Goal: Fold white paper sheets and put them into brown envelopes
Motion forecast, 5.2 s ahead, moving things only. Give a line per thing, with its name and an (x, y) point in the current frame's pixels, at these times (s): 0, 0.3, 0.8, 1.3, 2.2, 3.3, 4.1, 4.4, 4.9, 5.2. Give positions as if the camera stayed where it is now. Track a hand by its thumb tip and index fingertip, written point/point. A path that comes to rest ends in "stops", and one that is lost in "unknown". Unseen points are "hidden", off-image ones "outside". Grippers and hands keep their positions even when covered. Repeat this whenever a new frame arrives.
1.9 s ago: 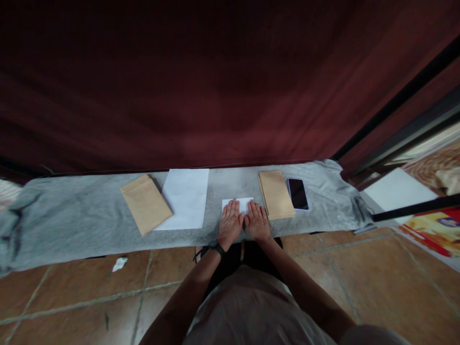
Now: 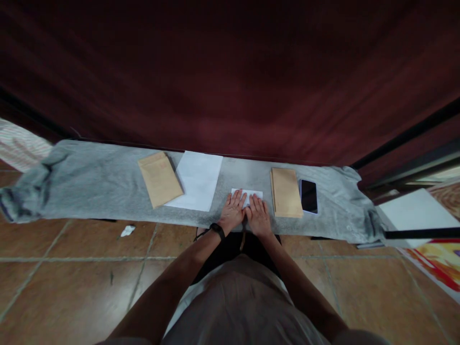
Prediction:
left hand: (246, 209)/(246, 195) (246, 208)/(243, 194) (236, 209)/(232, 196) (236, 209)/(233, 195) (240, 203)/(236, 191) (227, 207)/(226, 194) (239, 213)/(237, 200) (239, 211)/(237, 199) (243, 212)/(242, 199) (241, 212)/(242, 199)
right hand: (249, 210)/(251, 199) (251, 216)/(257, 204) (252, 213)/(257, 201) (249, 205)/(254, 194) (252, 205)/(257, 195) (255, 209)/(248, 208) (247, 213)/(248, 202) (250, 214)/(254, 202) (250, 209)/(250, 200) (245, 209)/(246, 199)

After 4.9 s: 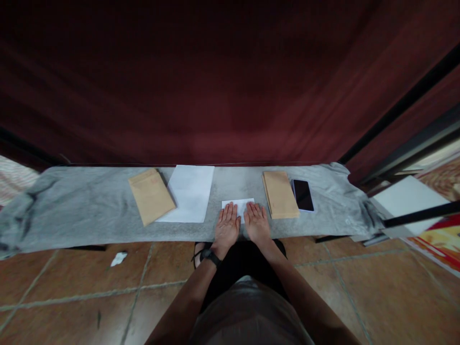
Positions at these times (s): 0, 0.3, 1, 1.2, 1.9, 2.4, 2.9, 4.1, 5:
left hand: (238, 219)/(237, 206) (237, 219)/(236, 206) (242, 230)/(241, 215) (242, 235)/(241, 219) (230, 236)/(229, 221) (250, 229)/(247, 215) (234, 224)/(229, 210) (248, 214)/(241, 203) (233, 217)/(226, 205)
right hand: (245, 215)/(245, 206) (241, 215)/(240, 205) (247, 217)/(250, 204) (247, 217)/(250, 205) (251, 235)/(251, 221) (253, 236)/(251, 222) (248, 227)/(247, 216) (249, 217)/(247, 205) (244, 216)/(245, 204)

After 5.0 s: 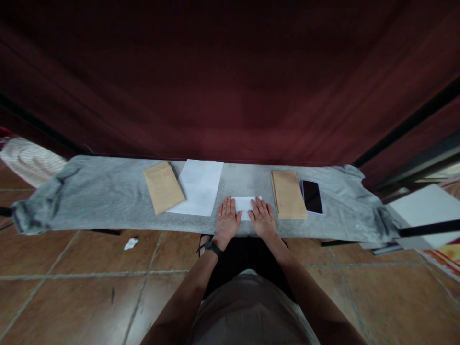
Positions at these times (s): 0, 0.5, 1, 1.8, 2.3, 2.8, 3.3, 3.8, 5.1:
right hand: (250, 213)/(252, 201) (253, 214)/(257, 202) (245, 222)/(247, 206) (265, 212)/(266, 204) (251, 223)/(249, 212) (256, 224)/(258, 210) (260, 225)/(258, 212) (255, 212)/(254, 203) (255, 206)/(257, 196)

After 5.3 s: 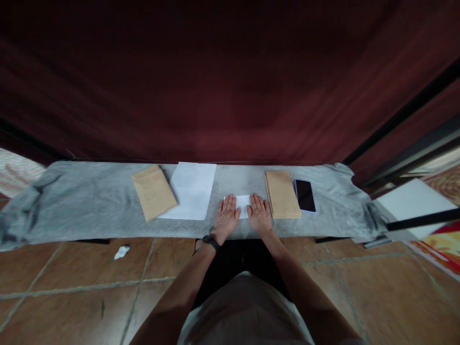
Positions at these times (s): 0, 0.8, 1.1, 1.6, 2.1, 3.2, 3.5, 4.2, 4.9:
left hand: (238, 210)/(235, 199) (240, 220)/(239, 206) (242, 223)/(241, 209) (251, 220)/(250, 210) (257, 216)/(254, 204) (257, 217)/(254, 204) (254, 226)/(252, 211) (242, 230)/(237, 213) (244, 232)/(238, 213)
right hand: (249, 208)/(251, 197) (249, 207)/(251, 196) (249, 212)/(249, 201) (251, 226)/(248, 214) (251, 230)/(249, 219) (250, 230)/(249, 218) stops

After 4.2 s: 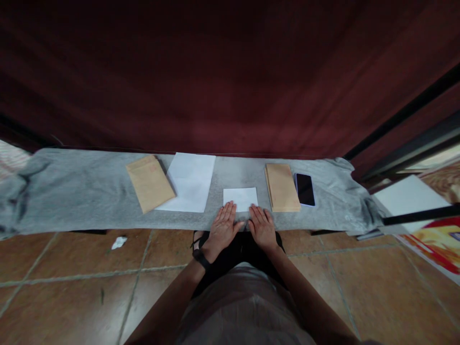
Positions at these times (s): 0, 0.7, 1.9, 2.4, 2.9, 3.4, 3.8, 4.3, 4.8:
left hand: (242, 223)/(236, 206) (243, 225)/(238, 206) (244, 226)/(238, 208) (244, 226)/(238, 207) (240, 225)/(237, 209) (242, 226)/(237, 208) (243, 224)/(239, 208) (247, 217)/(245, 202) (234, 212)/(230, 197)
right hand: (249, 223)/(249, 209) (250, 222)/(249, 208) (244, 218)/(245, 202) (252, 216)/(254, 201) (236, 213)/(234, 202) (244, 211)/(245, 197) stops

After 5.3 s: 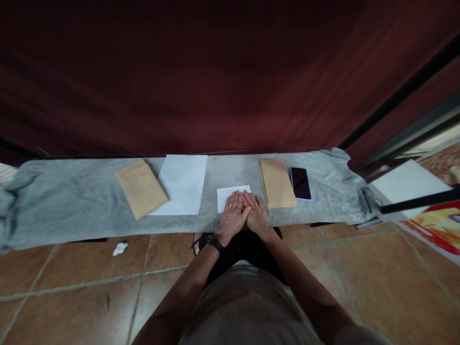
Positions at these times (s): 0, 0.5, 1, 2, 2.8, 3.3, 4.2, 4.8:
left hand: (247, 209)/(242, 195) (241, 205)/(232, 191) (234, 205)/(228, 191) (236, 205)/(228, 192) (235, 205)/(228, 192) (234, 205)/(227, 191) (247, 208)/(243, 193) (253, 204)/(251, 192)
right hand: (245, 210)/(241, 196) (242, 208)/(241, 196) (241, 206)/(240, 196) (241, 198)/(245, 187) (240, 207)/(242, 195) (243, 210)/(247, 197) (244, 218)/(242, 206) (244, 219)/(243, 206)

